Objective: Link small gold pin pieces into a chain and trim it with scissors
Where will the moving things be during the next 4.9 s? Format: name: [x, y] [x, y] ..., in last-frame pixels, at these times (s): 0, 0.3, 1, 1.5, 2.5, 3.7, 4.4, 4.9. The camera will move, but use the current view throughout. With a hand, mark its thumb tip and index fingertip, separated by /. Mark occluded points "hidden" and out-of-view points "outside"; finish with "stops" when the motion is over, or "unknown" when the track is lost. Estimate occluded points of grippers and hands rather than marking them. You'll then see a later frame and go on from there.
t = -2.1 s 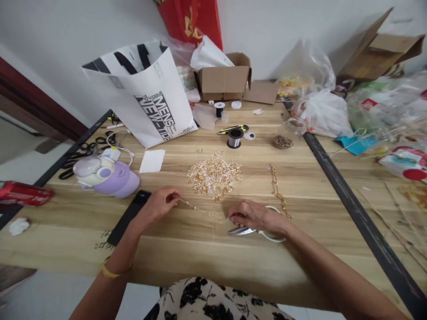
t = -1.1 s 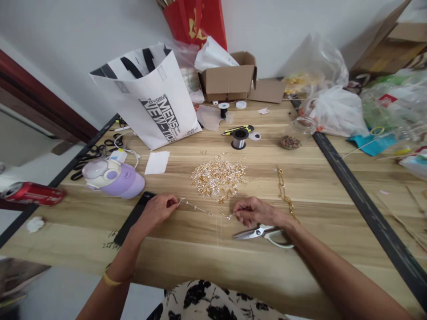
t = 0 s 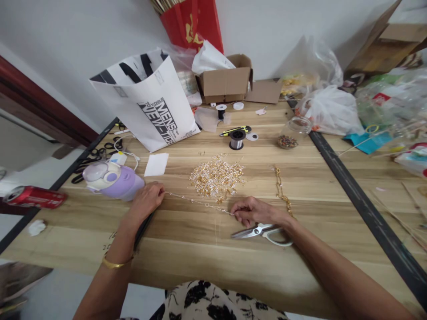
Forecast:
thin gold beaded chain: [199, 203] [198, 202] [195, 203] [197, 200] [189, 198] [184, 192] stops
small gold pin piece: hidden hidden hidden hidden [227, 194] [220, 183] [219, 186] [220, 182]
left hand: [162, 192]/[162, 195] [161, 191]/[163, 194] [228, 212]/[231, 210] [236, 215]/[234, 212] [231, 219]/[233, 222] [221, 191]/[222, 182] [215, 189]/[220, 190] [218, 188]/[218, 186]
right hand: [236, 217]/[235, 220] [236, 217]/[234, 219] [236, 217]/[235, 214] [235, 210]/[237, 208] [230, 197]/[230, 200] [220, 183]/[222, 186] [220, 188]/[221, 186] [221, 183]/[221, 181]

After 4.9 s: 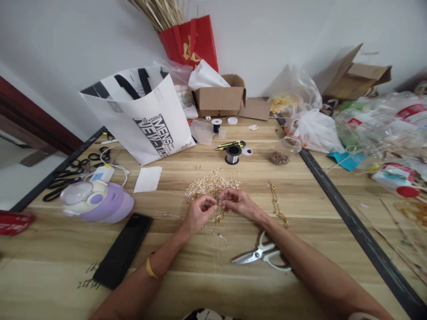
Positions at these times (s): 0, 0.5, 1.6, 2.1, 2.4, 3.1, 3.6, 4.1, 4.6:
left hand: [216, 207]/[216, 205] [220, 209]/[218, 204] [219, 204]/[216, 206] [221, 205]/[216, 207] [220, 205]/[217, 208] [218, 202]/[216, 208] [215, 198]/[212, 204] [214, 197]/[212, 204] [193, 186]/[192, 191]

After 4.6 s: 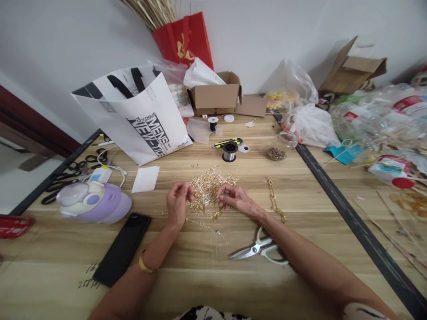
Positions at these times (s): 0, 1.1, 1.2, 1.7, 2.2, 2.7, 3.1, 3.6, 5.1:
small gold pin piece: [218, 198] [215, 200] [215, 201] [213, 201] [214, 200] [216, 201] [217, 202] [211, 203] [210, 205]
left hand: [189, 184]/[189, 189] [215, 204]/[214, 207] [214, 204]/[213, 206] [212, 203]/[211, 204] [215, 201]/[214, 205] [218, 205]/[215, 208] [220, 206]/[215, 209] [215, 204]/[213, 207] [215, 208]/[215, 210]
right hand: [218, 197]/[218, 197] [217, 198]/[214, 201] [218, 196]/[214, 199] [215, 204]/[215, 202] [216, 200]/[217, 202] [218, 199]/[217, 202] [219, 200]/[217, 200] [216, 205]/[215, 209] [208, 200]/[212, 203]

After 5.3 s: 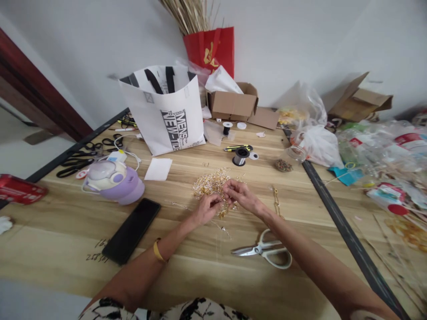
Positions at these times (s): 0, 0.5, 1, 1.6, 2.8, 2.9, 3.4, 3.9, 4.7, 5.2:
small gold pin piece: [221, 201] [222, 200] [223, 199] [228, 199] [225, 203] [225, 203] [228, 203] [229, 203] [228, 208] [230, 209]
left hand: [224, 204]/[224, 207] [222, 203]/[224, 204] [222, 202]/[225, 201] [228, 204]/[230, 204] [227, 205]/[228, 207] [227, 205]/[228, 206] [224, 204]/[231, 198] [225, 206]/[232, 199] [229, 211]/[230, 209] [231, 212]/[230, 206]
right hand: [223, 190]/[226, 193] [198, 184]/[196, 186] [196, 178]/[195, 182] [234, 193]/[228, 195] [182, 178]/[178, 176] [186, 178]/[182, 174] [232, 207]/[231, 203] [232, 209]/[229, 208] [233, 213]/[229, 211] [232, 214]/[228, 211]

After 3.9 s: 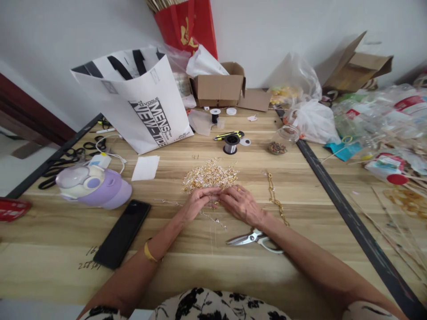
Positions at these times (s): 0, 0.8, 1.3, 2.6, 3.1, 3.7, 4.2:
thin gold beaded chain: [180, 204] [180, 204] [180, 204] [188, 207] [184, 205] stops
left hand: [215, 199]/[222, 190] [220, 203]/[221, 200] [221, 203]/[221, 198] [226, 214]/[230, 216] [217, 213]/[222, 216] [217, 215]/[213, 218] [219, 208]/[221, 210]
right hand: [223, 201]/[220, 200] [224, 204]/[220, 204] [223, 206]/[219, 203] [229, 226]/[227, 229] [232, 224]/[230, 226] stops

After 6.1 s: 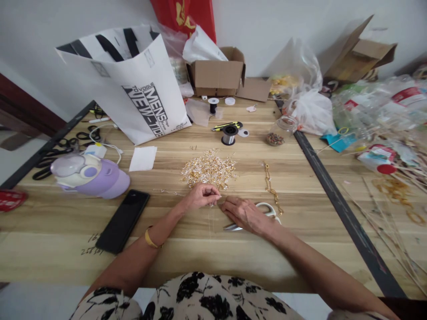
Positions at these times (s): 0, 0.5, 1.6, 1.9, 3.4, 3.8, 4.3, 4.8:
right hand: [225, 210]/[224, 214] [229, 201]/[229, 204] [228, 200]/[227, 202] [229, 200]/[229, 203] [231, 161]/[229, 162] [227, 159]/[225, 162] [230, 162]/[227, 164] [235, 165]/[233, 166]

